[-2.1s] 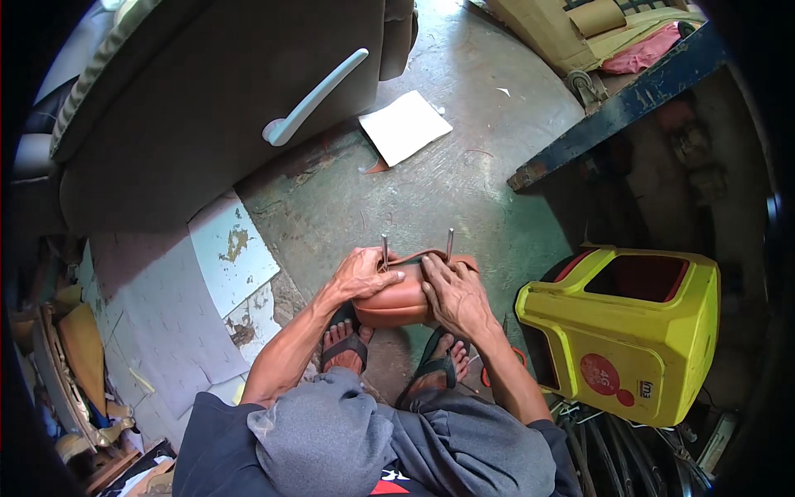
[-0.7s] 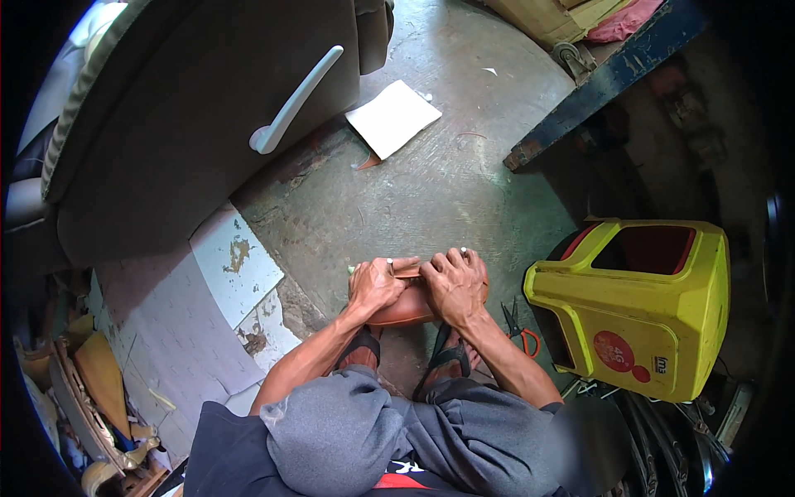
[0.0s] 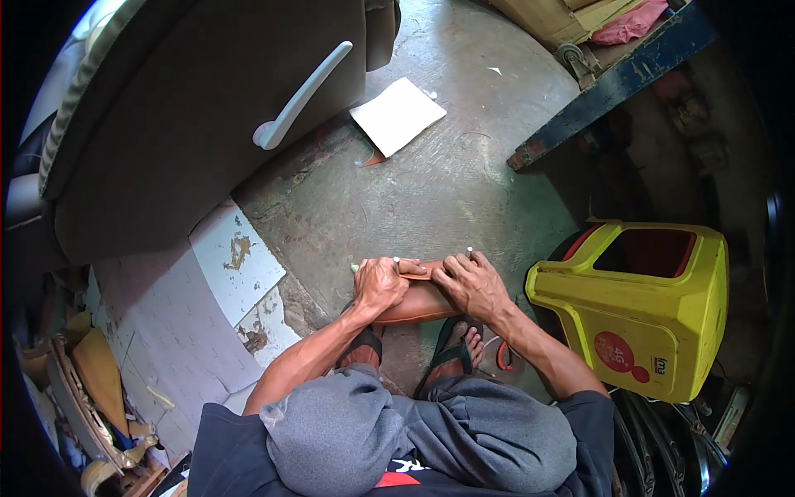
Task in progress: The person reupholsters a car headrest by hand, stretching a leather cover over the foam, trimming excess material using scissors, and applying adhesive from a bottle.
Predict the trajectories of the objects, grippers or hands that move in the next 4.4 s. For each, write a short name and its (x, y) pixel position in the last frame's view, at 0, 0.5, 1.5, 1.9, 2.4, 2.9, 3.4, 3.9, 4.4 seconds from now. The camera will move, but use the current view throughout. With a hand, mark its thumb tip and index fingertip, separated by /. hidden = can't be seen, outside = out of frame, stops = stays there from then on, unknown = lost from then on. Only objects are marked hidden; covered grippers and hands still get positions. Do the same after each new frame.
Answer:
brown leather headrest: (419, 290) (420, 292) (421, 272) (413, 273) (413, 280) (417, 282) (418, 285) (421, 287) (421, 279)
left hand: (399, 282)/(419, 268) (398, 286)/(418, 274) (419, 310)/(415, 270) (413, 311)/(409, 274) (415, 321)/(409, 283) (406, 321)/(405, 285) (401, 321)/(409, 292) (408, 325)/(412, 292) (424, 319)/(427, 263)
right hand: (443, 283)/(440, 275) (440, 305)/(434, 280) (426, 275)/(430, 266) (426, 272)/(428, 264) (431, 290)/(429, 282) (431, 294)/(429, 288) (433, 324)/(428, 296) (440, 318)/(435, 295) (438, 307)/(433, 282)

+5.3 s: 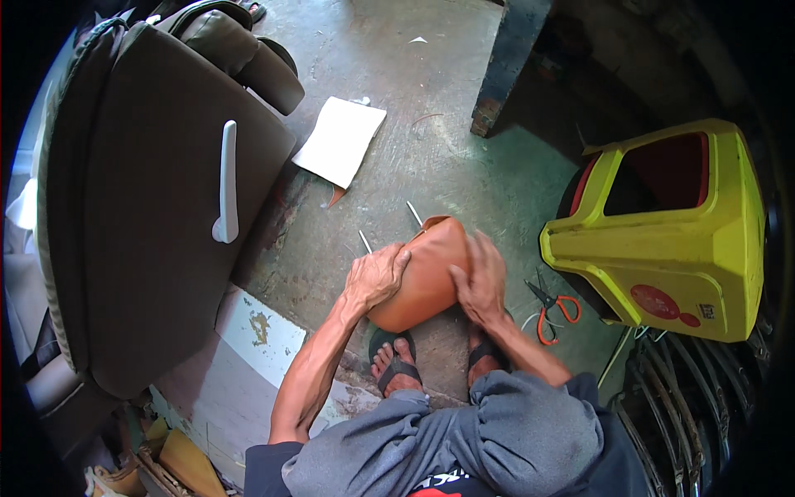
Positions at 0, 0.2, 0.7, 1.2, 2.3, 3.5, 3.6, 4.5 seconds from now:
brown leather headrest: (420, 276) (424, 276) (381, 239) (353, 261) (354, 250) (401, 306) stops
left hand: (406, 253)/(403, 249) (398, 250)/(396, 251) (350, 244)/(379, 229) (349, 265)/(377, 250) (362, 224)/(366, 209) (379, 359)/(392, 302) (379, 356)/(391, 298) (378, 345)/(387, 285)
right hand: (449, 270)/(463, 241) (473, 266)/(483, 251) (383, 283)/(392, 209) (466, 245)/(453, 205) (434, 187)/(383, 154) (430, 365)/(408, 301) (432, 360)/(410, 299) (430, 330)/(412, 276)

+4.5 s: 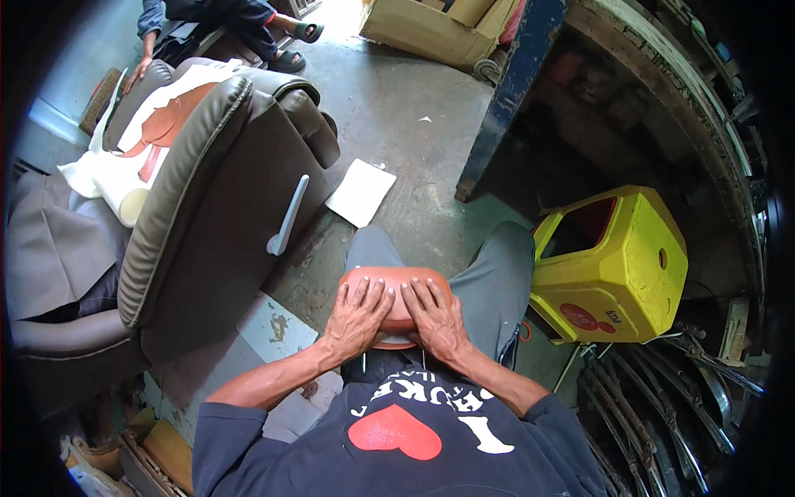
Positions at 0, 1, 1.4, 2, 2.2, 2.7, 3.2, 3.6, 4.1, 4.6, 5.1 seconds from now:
brown leather headrest: (395, 303) (405, 286) (386, 271) (458, 262) (509, 276) (493, 298) (462, 296) (458, 290) (435, 274) (429, 282) (436, 292)
left hand: (379, 332)/(390, 289) (384, 303)/(397, 269) (367, 306)/(357, 251) (461, 274)/(475, 214) (506, 305)/(526, 252) (486, 346)/(506, 303) (452, 314)/(460, 276) (452, 299)/(455, 264) (443, 288)/(445, 257) (413, 298)/(414, 269) (420, 299)/(424, 274)
right hand: (414, 325)/(406, 285) (406, 312)/(394, 286) (418, 282)/(419, 263) (441, 294)/(469, 269) (475, 323)/(509, 302) (470, 329)/(512, 310) (456, 325)/(503, 301) (464, 323)/(506, 297) outside (432, 487)/(430, 488) (429, 489)/(429, 491)

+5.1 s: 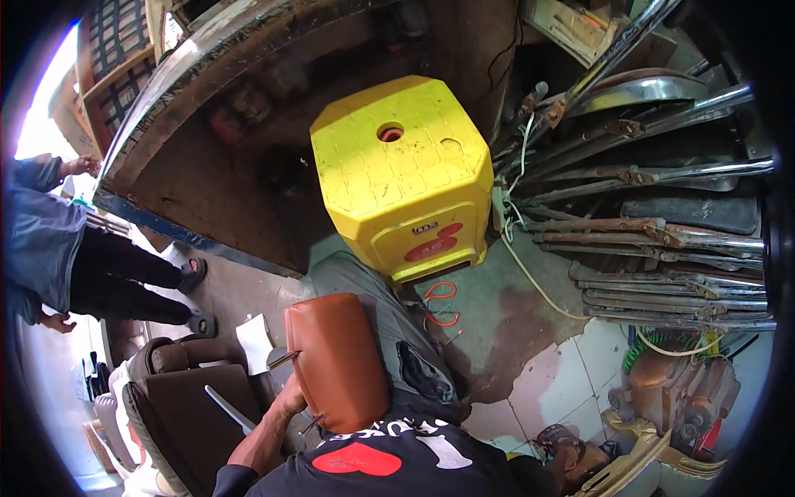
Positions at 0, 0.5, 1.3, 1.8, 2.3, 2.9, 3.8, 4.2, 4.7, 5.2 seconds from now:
brown leather headrest: (335, 362) (339, 360) (326, 361) (314, 364) (316, 367) (319, 363) (321, 363) (313, 408) (348, 469) (348, 469)
small white glue bottle: hidden hidden outside hidden (327, 49) (406, 137) (413, 142) (424, 316) (305, 333) (308, 348)
left hand: (323, 383)/(321, 358) (328, 374)/(323, 344) (327, 365)/(318, 337) (323, 358)/(306, 331) (334, 361)/(295, 328) (338, 358)/(298, 324) (332, 364)/(304, 327) (298, 434)/(307, 409) (342, 426)/(344, 417) (315, 356)/(313, 334)
right hand: (563, 436)/(566, 437) (589, 397)/(599, 388) outside unknown

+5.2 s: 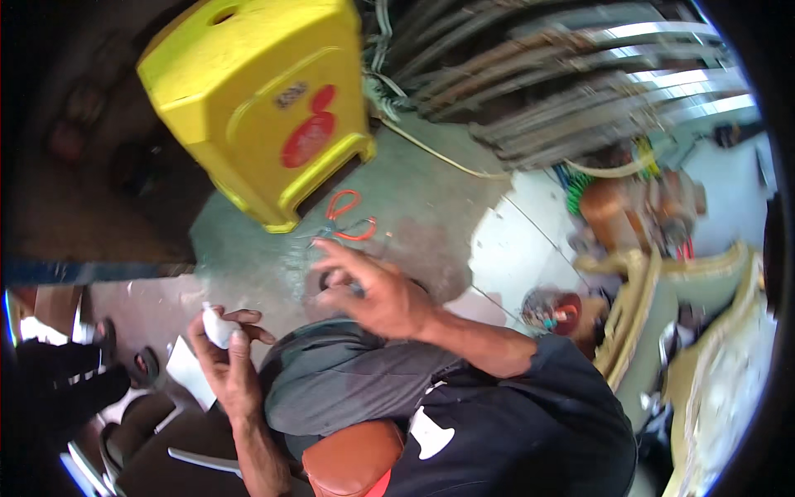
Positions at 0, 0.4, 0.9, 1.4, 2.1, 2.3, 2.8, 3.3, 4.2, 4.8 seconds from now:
small white glue bottle: (220, 328) (217, 302) (238, 274) (246, 284) (272, 269) (299, 276) (299, 287) (283, 276) (245, 275) (270, 324)
orange-handled pliers: hidden (565, 318) (565, 318) (565, 318) (565, 318) (565, 318) (565, 318) (559, 328) (307, 244) (331, 264)
left hand: (232, 333)/(217, 306) (218, 309)/(219, 288) (245, 279)/(246, 260) (258, 289)/(258, 272) (282, 277)/(277, 256) (305, 286)/(299, 269) (316, 287)/(304, 270) (297, 275)/(286, 258) (251, 261)/(242, 251) (244, 303)/(286, 317)
right hand: (331, 305)/(325, 247) (492, 357)/(495, 352) (554, 354)/(553, 354) (518, 363)/(519, 365) (508, 366)/(512, 366) (512, 377)/(515, 373) (529, 375)/(530, 370) (577, 341)/(573, 334) (319, 279)/(299, 249) (348, 306)/(326, 286)

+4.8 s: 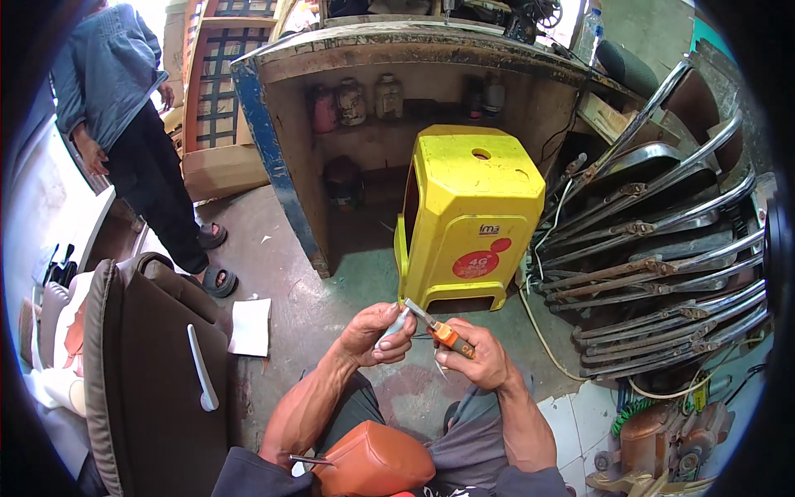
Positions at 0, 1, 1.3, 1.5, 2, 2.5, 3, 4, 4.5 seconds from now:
small white glue bottle: (396, 323) (402, 313) (404, 292) (395, 291) (404, 295) (405, 300) (402, 302) (531, 284) (512, 320)
orange-handled pliers: (442, 333) (441, 328) (442, 316) (455, 301) (456, 315) (445, 322) (483, 308) (502, 393) (502, 393)
left hand: (395, 300)/(409, 327) (400, 294)/(419, 309) (412, 293)/(406, 286) (406, 290)/(398, 284) (406, 288)/(413, 290) (407, 293)/(418, 295) (403, 294)/(419, 290) (402, 376)/(400, 365) (374, 431)/(376, 415)
right hand: (439, 355)/(435, 336) (433, 346)/(438, 329) (432, 336)/(439, 319) (443, 322)/(448, 319) (449, 334)/(452, 311) (437, 339)/(442, 324) (475, 328)/(488, 324) (527, 288)/(532, 286) (512, 321)/(511, 320)

